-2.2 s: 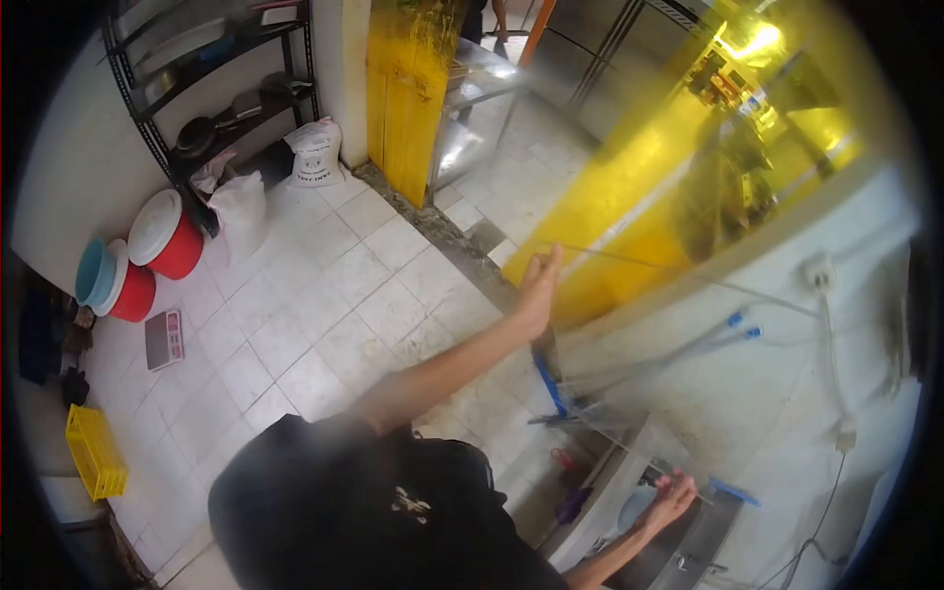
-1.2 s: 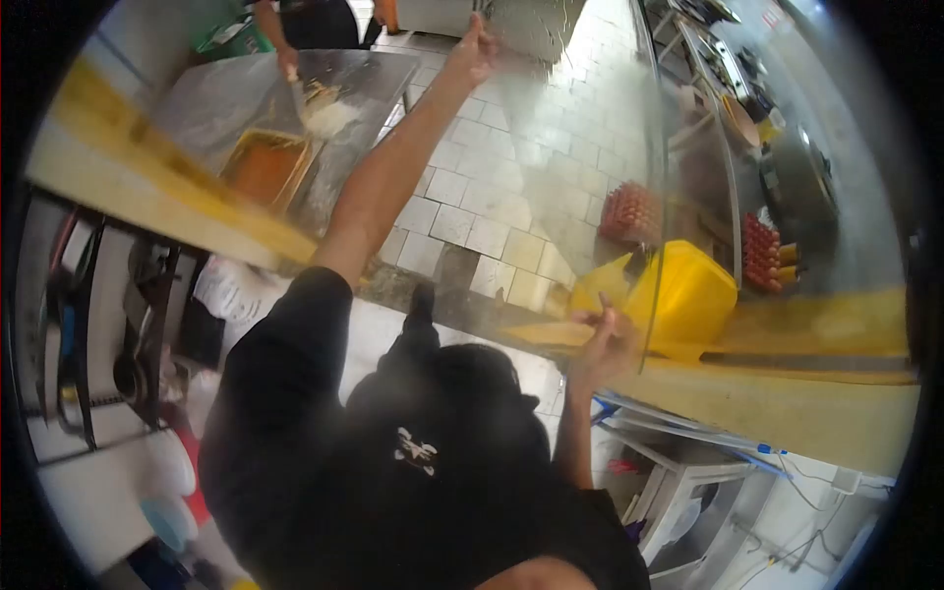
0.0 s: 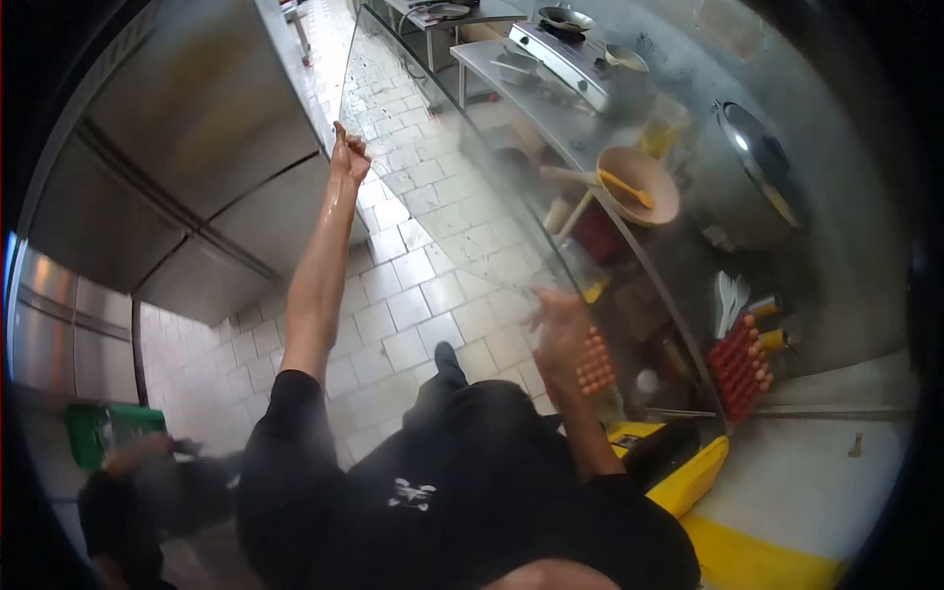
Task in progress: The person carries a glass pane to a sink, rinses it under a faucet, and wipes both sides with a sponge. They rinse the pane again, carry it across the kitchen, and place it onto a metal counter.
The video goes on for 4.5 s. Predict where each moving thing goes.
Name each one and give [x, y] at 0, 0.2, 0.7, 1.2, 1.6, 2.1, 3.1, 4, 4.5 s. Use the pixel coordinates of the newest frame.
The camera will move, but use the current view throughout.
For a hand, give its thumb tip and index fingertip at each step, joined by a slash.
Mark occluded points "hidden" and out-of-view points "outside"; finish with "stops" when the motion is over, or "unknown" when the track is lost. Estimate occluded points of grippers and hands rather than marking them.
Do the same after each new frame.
clear glass pane: [443, 184] [428, 106] [411, 51] [374, 20] [350, 7] outside outside outside outside
left hand: [333, 126]/[343, 143] [342, 69]/[354, 84] [339, 38]/[354, 43] [314, 21]/[321, 26] [306, 18]/[311, 21] outside/[298, 5] outside outside outside
right hand: [541, 306]/[534, 301] [505, 186]/[500, 183] [461, 58]/[459, 58] [408, 13]/[406, 13] [382, 3]/[380, 4] outside outside outside outside

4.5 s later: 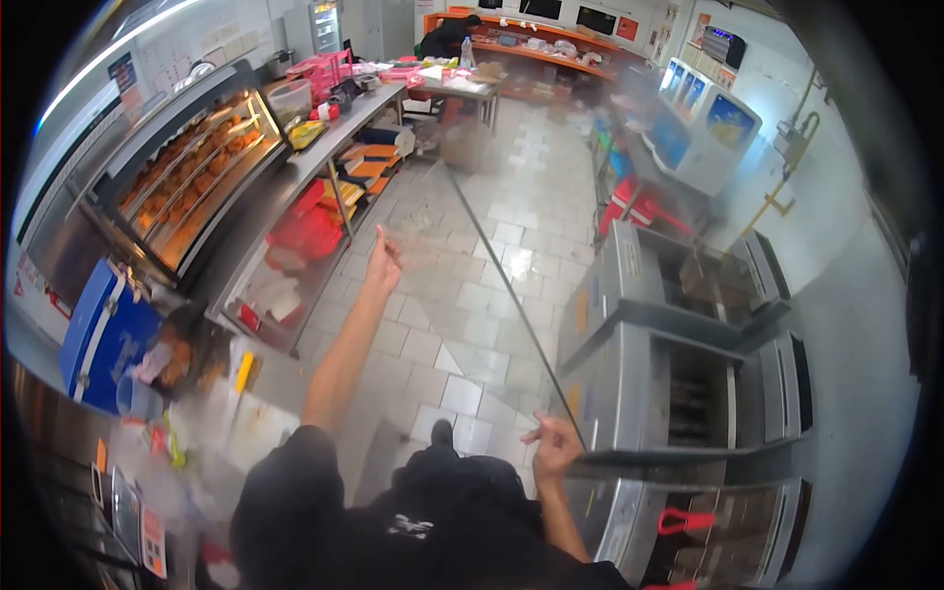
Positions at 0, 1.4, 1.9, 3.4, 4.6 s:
clear glass pane: [475, 307] [486, 95] [481, 85] [463, 76] [459, 63]
left hand: [377, 226]/[386, 243] [430, 90]/[436, 95] [428, 78]/[434, 80] [413, 77]/[417, 79] [418, 74]/[427, 72]
right hand: [545, 424]/[546, 421] [534, 108]/[534, 111] [522, 91]/[522, 91] [500, 75]/[500, 75] [496, 58]/[496, 59]

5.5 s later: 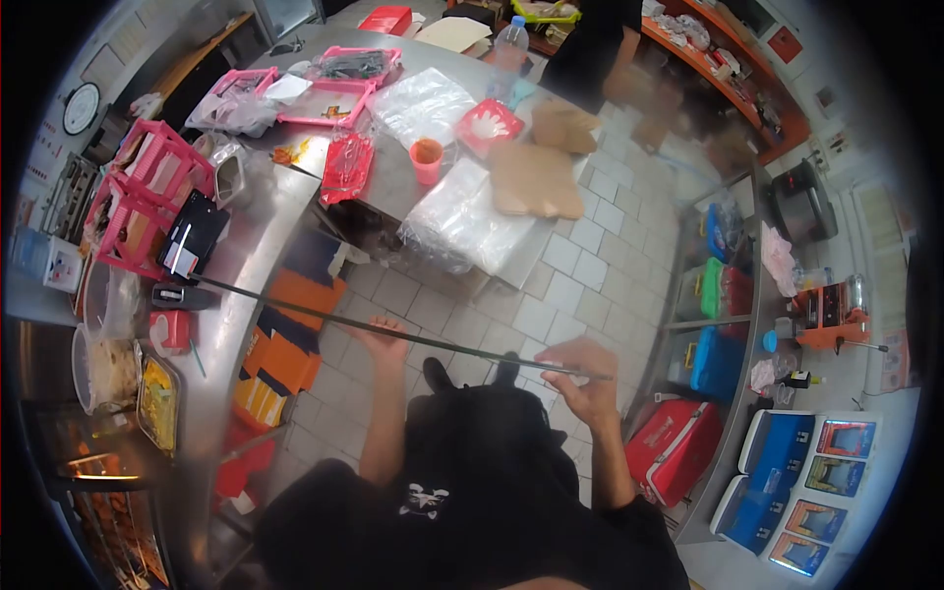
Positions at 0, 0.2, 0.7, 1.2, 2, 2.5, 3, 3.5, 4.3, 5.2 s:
clear glass pane: [406, 336] [396, 331] [367, 366] [383, 403] [370, 393] [361, 417] [363, 420] [381, 418] [363, 382] [403, 343]
pink plastic cup: [426, 161] [426, 161] [426, 161] [426, 161] [395, 144] [328, 122] [320, 125] stops
red tray with clear plastic wrap: [347, 165] [347, 165] [347, 165] [347, 165] [347, 165] [347, 165] [305, 172] [264, 151] stops
flat stack of brown paper: [534, 180] [534, 180] [534, 180] [534, 180] [534, 180] [534, 180] [534, 180] [536, 178] [514, 135] [425, 87]
left hand: [364, 316]/[371, 329] [332, 334]/[365, 321] [343, 350]/[346, 356] [302, 351]/[324, 349] [289, 355]/[316, 334] [293, 367]/[319, 342] [292, 374]/[317, 350] [288, 364]/[315, 343] [302, 309]/[318, 318] [317, 325]/[350, 316]
right hand: [541, 374]/[548, 358] [525, 382]/[534, 354] [532, 418]/[468, 351] [458, 233]/[420, 248] [387, 154]/[400, 133] [320, 133]/[330, 114] [316, 167]/[312, 152] [464, 161]/[469, 153] [556, 140]/[559, 135] [591, 311]/[545, 269]

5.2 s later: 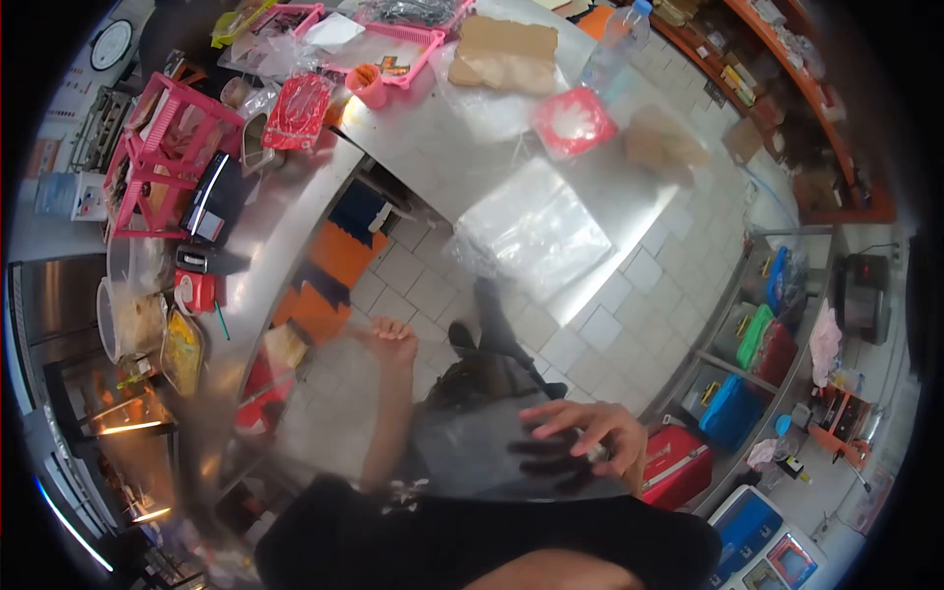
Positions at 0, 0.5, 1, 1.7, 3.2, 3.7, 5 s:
clear glass pane: [420, 420] [538, 252] [554, 221] [557, 228] hidden hidden hidden
left hand: [342, 333]/[376, 335] [414, 245]/[432, 276] [453, 228]/[473, 259] [466, 223]/[478, 256] [373, 553]/[377, 550] outside outside
right hand: [601, 486]/[573, 453] [678, 258]/[669, 249] [649, 182]/[642, 180] [643, 181]/[659, 189] [329, 483]/[328, 479] [275, 579]/[273, 575] [289, 581]/[293, 575]

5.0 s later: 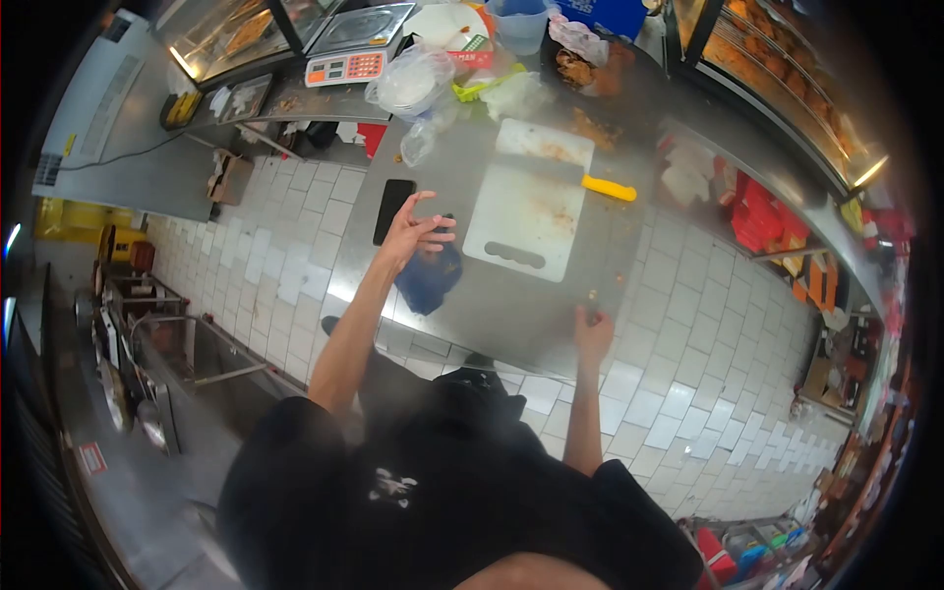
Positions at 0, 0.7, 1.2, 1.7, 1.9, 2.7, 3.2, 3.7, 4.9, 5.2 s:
clear glass pane: [509, 280] [414, 263] [215, 244] [160, 229] [131, 230] [98, 241] [94, 233] [92, 211] [98, 170] [95, 180]
left hand: [440, 218]/[438, 203] [310, 244]/[310, 263] [188, 272]/[198, 284] [139, 241]/[147, 247] [124, 264]/[131, 270] [103, 252]/[107, 253] [100, 246]/[107, 243] [99, 216]/[102, 217] [101, 177]/[101, 180] [95, 193]/[97, 194]
right hand: [579, 308]/[598, 314] [488, 276]/[485, 286] [196, 223]/[212, 229] [140, 189]/[151, 189] [113, 203]/[120, 206] [77, 241]/[80, 240] [74, 236]/[76, 236] [74, 215]/[78, 212] [87, 168]/[89, 168] [86, 174]/[88, 175]

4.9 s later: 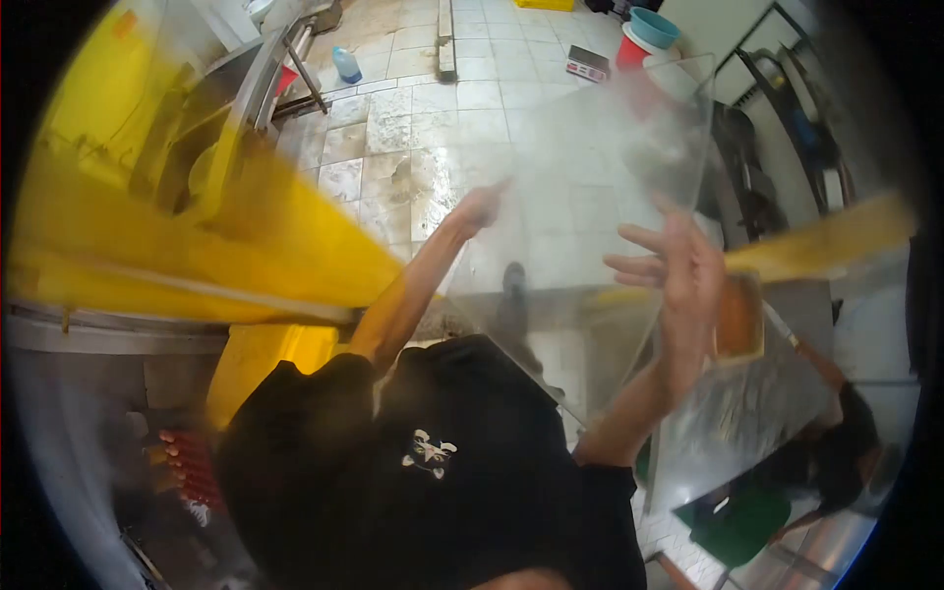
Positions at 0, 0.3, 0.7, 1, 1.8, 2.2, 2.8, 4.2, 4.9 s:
clear glass pane: [583, 236] [467, 65] [373, 14] [327, 8] [229, 75] [223, 96] [222, 98] [219, 97] [213, 82]
left hand: [509, 183]/[491, 202] [394, 94]/[392, 114] [306, 58]/[321, 68] [276, 42]/[289, 51] [211, 103]/[216, 106] [205, 127]/[210, 129] [204, 133]/[203, 137] [207, 134]/[209, 142] [192, 117]/[193, 123]
right hand: [677, 217]/[654, 201] outside/[497, 5] outside outside [243, 48]/[249, 47] [228, 73]/[234, 74] [229, 77]/[234, 76] [222, 69]/[226, 70] [217, 52]/[222, 53]

